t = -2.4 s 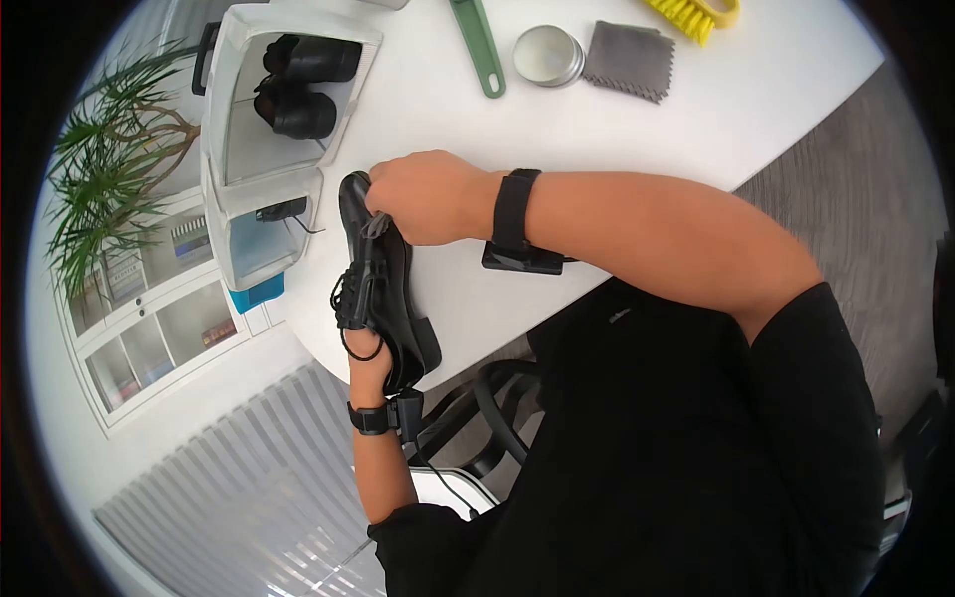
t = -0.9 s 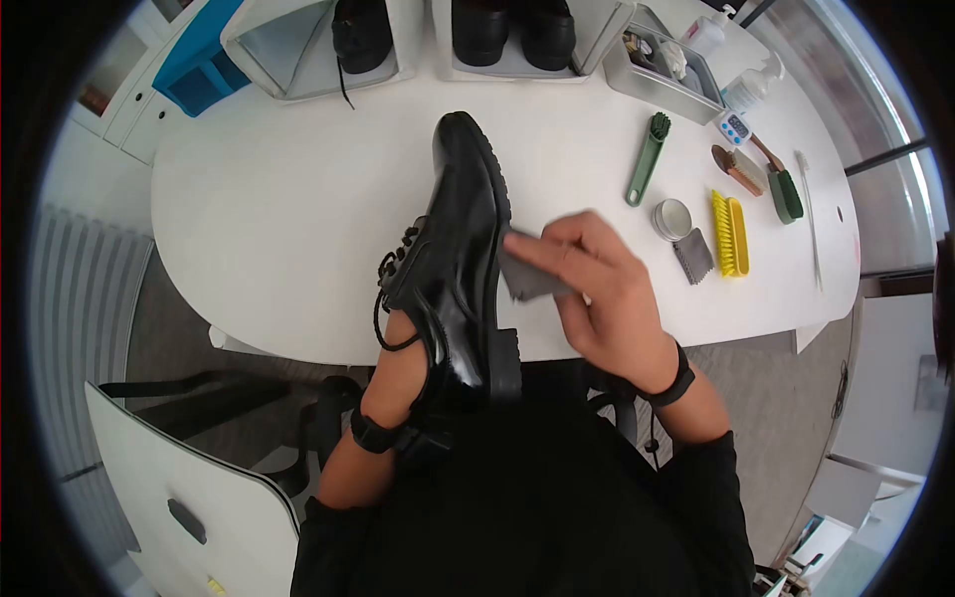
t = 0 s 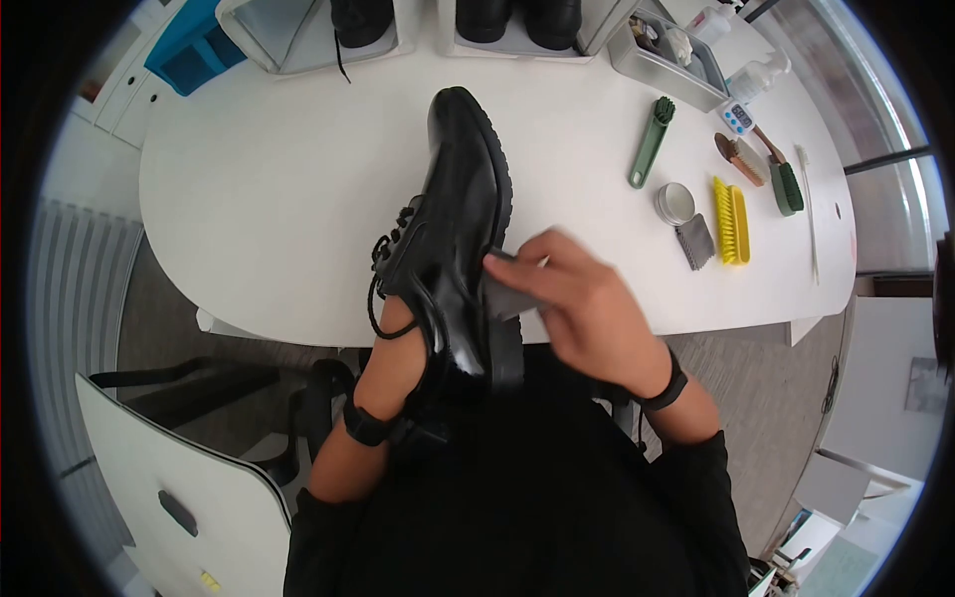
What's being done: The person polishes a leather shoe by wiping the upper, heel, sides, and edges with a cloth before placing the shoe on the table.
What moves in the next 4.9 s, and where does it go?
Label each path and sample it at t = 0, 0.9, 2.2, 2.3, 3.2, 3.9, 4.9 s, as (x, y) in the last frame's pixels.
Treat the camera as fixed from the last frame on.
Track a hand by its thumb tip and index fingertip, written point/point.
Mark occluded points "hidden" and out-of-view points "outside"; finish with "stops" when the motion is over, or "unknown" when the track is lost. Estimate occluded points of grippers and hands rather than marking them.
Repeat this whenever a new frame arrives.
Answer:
gray polishing cloth: (507, 291) (505, 334) (525, 342) (530, 342) (491, 338) (477, 319) (471, 288)
left hand: (464, 293)/(459, 243) (471, 293)/(468, 252) (461, 300)/(459, 256) (466, 301)/(463, 256) (461, 295)/(461, 245) (476, 291)/(479, 240) (495, 302)/(499, 258)
right hand: (560, 290)/(503, 252) (561, 349)/(488, 305) (575, 346)/(513, 320) (584, 344)/(521, 321) (521, 341)/(479, 314) (520, 308)/(461, 294) (528, 279)/(470, 255)

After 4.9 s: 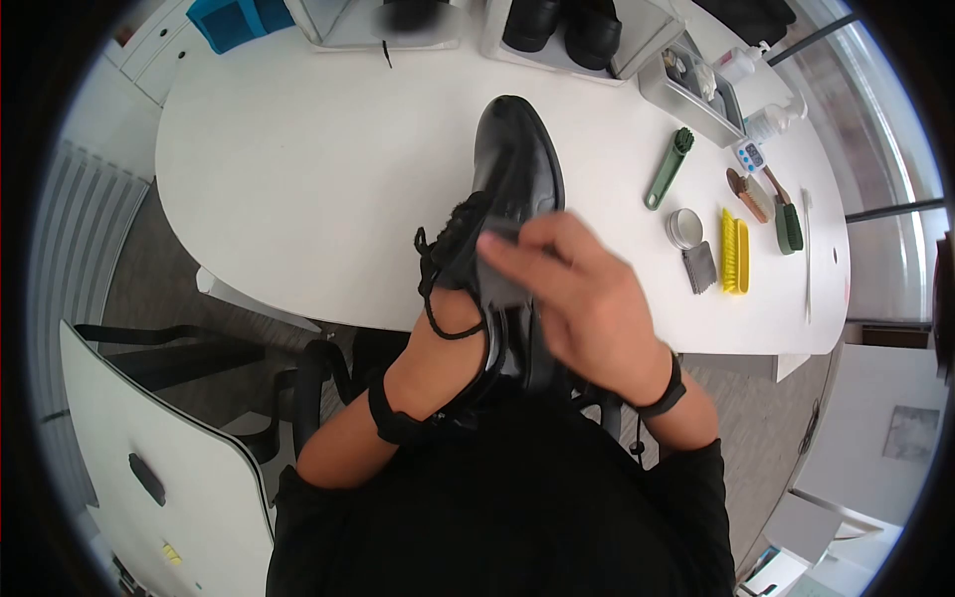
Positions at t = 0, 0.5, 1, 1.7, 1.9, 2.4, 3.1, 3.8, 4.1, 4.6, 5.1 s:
black lace-up leather shoe: (492, 227) (497, 224) (504, 244) (503, 252) (503, 251) (496, 254) (491, 253) (473, 239) (453, 244) (443, 236) (456, 245)
gray polishing cloth: (503, 275) (505, 278) (508, 414) (563, 301) (539, 311) (554, 247) (562, 251) (584, 303) (570, 293) (517, 248) (529, 244)
left hand: (517, 295)/(526, 252) (516, 295)/(532, 261) (512, 294)/(527, 245) (515, 293)/(526, 257) (519, 296)/(527, 252) (511, 299)/(515, 240) (503, 294)/(505, 242) (475, 297)/(495, 255) (389, 314)/(390, 311) (365, 281)/(427, 255) (416, 300)/(452, 275)
right hand: (556, 274)/(509, 241) (556, 290)/(500, 251) (537, 417)/(487, 397) (593, 315)/(554, 278) (580, 318)/(532, 287) (591, 261)/(549, 221) (594, 266)/(553, 227) (612, 321)/(580, 279) (596, 307)/(571, 271) (544, 272)/(527, 234) (551, 270)/(535, 232)

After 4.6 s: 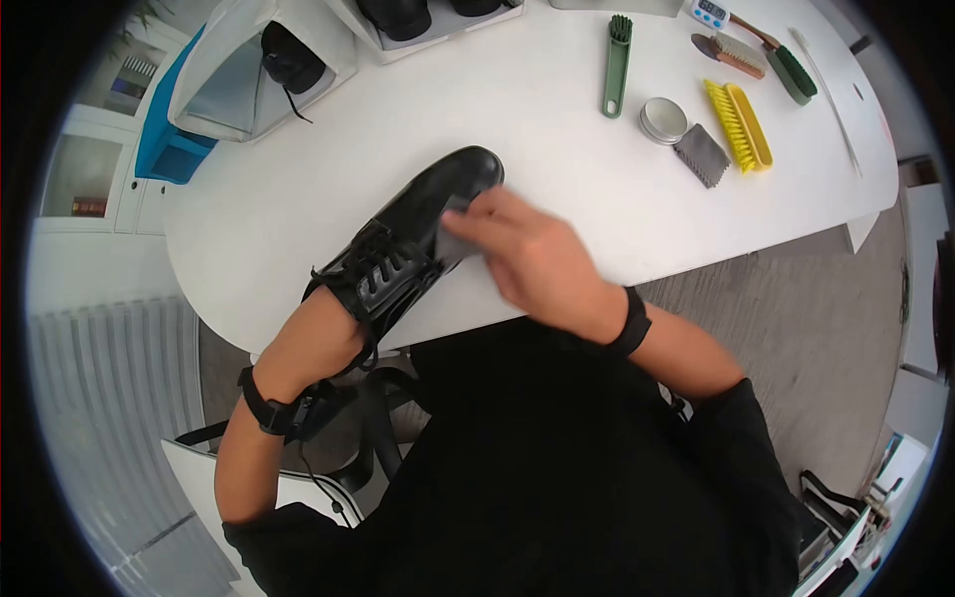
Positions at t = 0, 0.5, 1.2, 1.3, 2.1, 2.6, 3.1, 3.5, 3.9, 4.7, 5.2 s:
black lace-up leather shoe: (400, 251) (415, 252) (443, 258) (444, 260) (450, 239) (454, 233) (449, 232) (453, 222) (448, 207) (479, 157) (488, 149)
gray polishing cloth: (455, 234) (461, 227) (476, 186) (449, 215) (489, 149) (523, 162) (481, 151) (518, 105) (466, 135) (514, 80) (531, 73)
left hand: (350, 319)/(393, 274) (399, 317)/(424, 281) (430, 327)/(440, 314) (431, 331)/(442, 319) (441, 314)/(444, 301) (443, 309)/(449, 299) (443, 307)/(450, 294) (450, 292)/(462, 275) (443, 279)/(441, 278) (466, 203)/(460, 203) (464, 196)/(456, 194)
right hand: (500, 242)/(453, 218) (502, 239)/(457, 214) (512, 176)/(476, 174) (481, 206)/(445, 207) (530, 138)/(488, 135) (559, 151)/(515, 150) (527, 140)/(474, 140) (541, 111)/(503, 103) (503, 130)/(457, 128) (541, 97)/(517, 78) (560, 93)/(530, 78)

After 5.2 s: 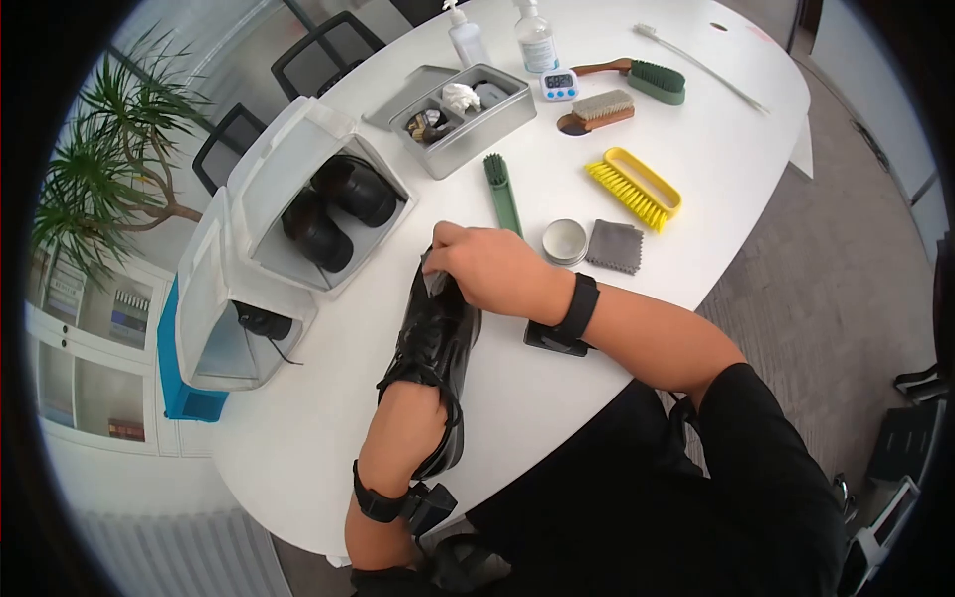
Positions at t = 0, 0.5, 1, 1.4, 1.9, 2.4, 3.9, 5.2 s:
gray polishing cloth: (434, 278) (424, 307) (435, 277) (426, 302) (435, 273) (429, 300) (440, 269) (430, 290)
left hand: (434, 400)/(429, 399) (436, 399)/(429, 398) (416, 378)/(421, 365) (428, 396)/(427, 383) (442, 390)/(441, 389) (442, 391)/(439, 388) (442, 389)/(441, 387) (435, 388)/(443, 349)

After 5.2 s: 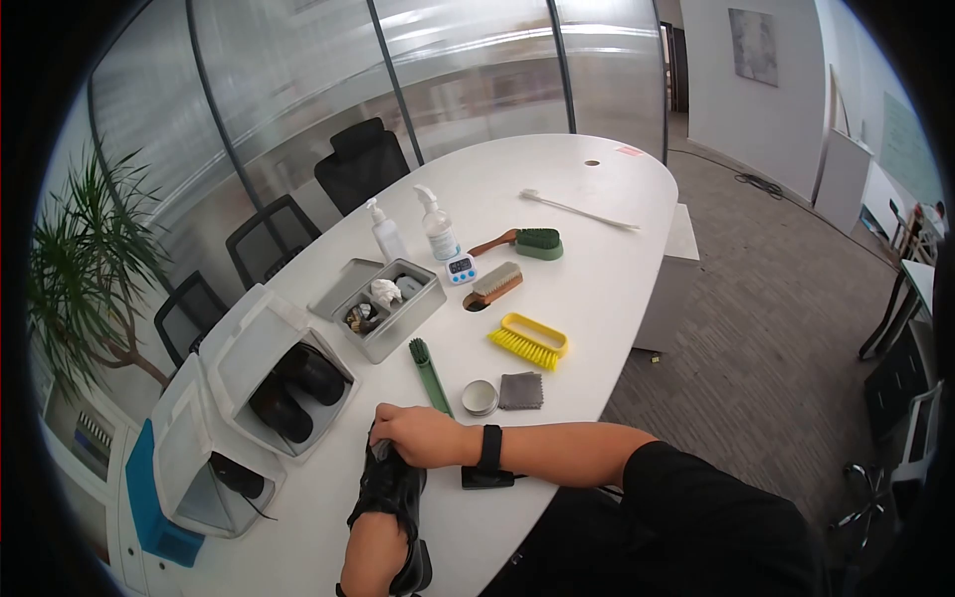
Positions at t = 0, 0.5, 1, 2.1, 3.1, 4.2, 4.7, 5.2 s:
black lace-up leather shoe: (391, 493) (391, 493) (392, 495) (391, 493) (393, 491) (240, 444) (201, 473) hidden
gray polishing cloth: (380, 448) (380, 447) (380, 449) (382, 448) (390, 442) (386, 374) (386, 373) (251, 431)
left hand: (396, 521)/(398, 492) (394, 526)/(395, 503) (394, 526)/(396, 510) (399, 523)/(398, 526) (399, 524)/(399, 523) (308, 513)/(279, 482) (259, 506)/(217, 486) unknown
right hand: (398, 445)/(380, 444) (401, 444)/(379, 444) (402, 443)/(378, 445) (404, 443)/(378, 443) (413, 431)/(387, 435) (400, 381)/(370, 367) (396, 382)/(370, 366) (266, 455)/(226, 413)

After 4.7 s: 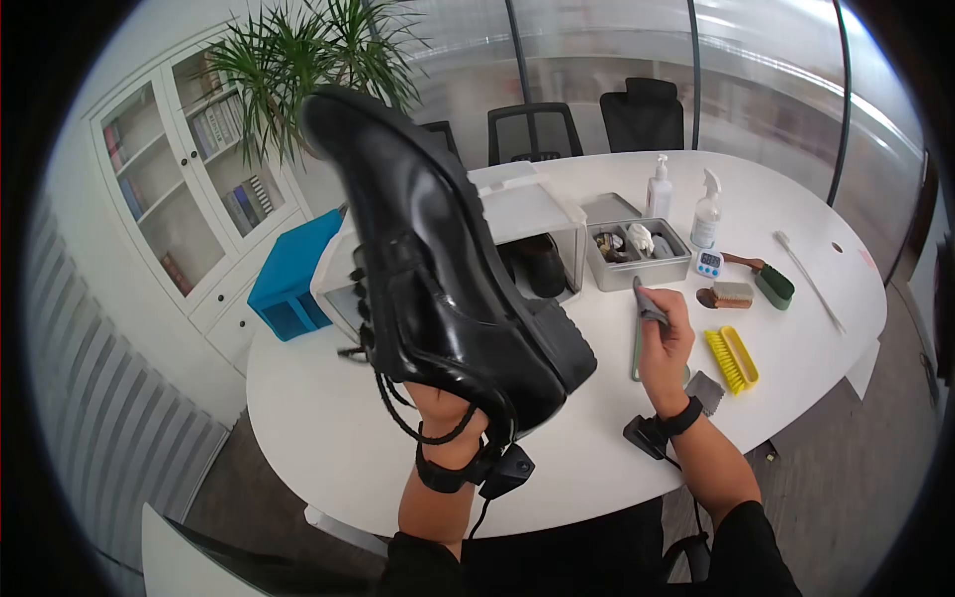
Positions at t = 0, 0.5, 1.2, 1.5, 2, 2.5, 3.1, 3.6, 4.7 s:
gray polishing cloth: (648, 304) (663, 275) (489, 342) (463, 405) (481, 347) (475, 398) (479, 369) (481, 330) (481, 379)
right hand: (646, 317)/(641, 290) (658, 301)/(643, 246) (510, 357)/(466, 311) (521, 399)/(441, 378) (511, 369)/(465, 332) (519, 408)/(453, 367) (520, 375)/(465, 344) (519, 354)/(467, 313) (524, 385)/(460, 354)

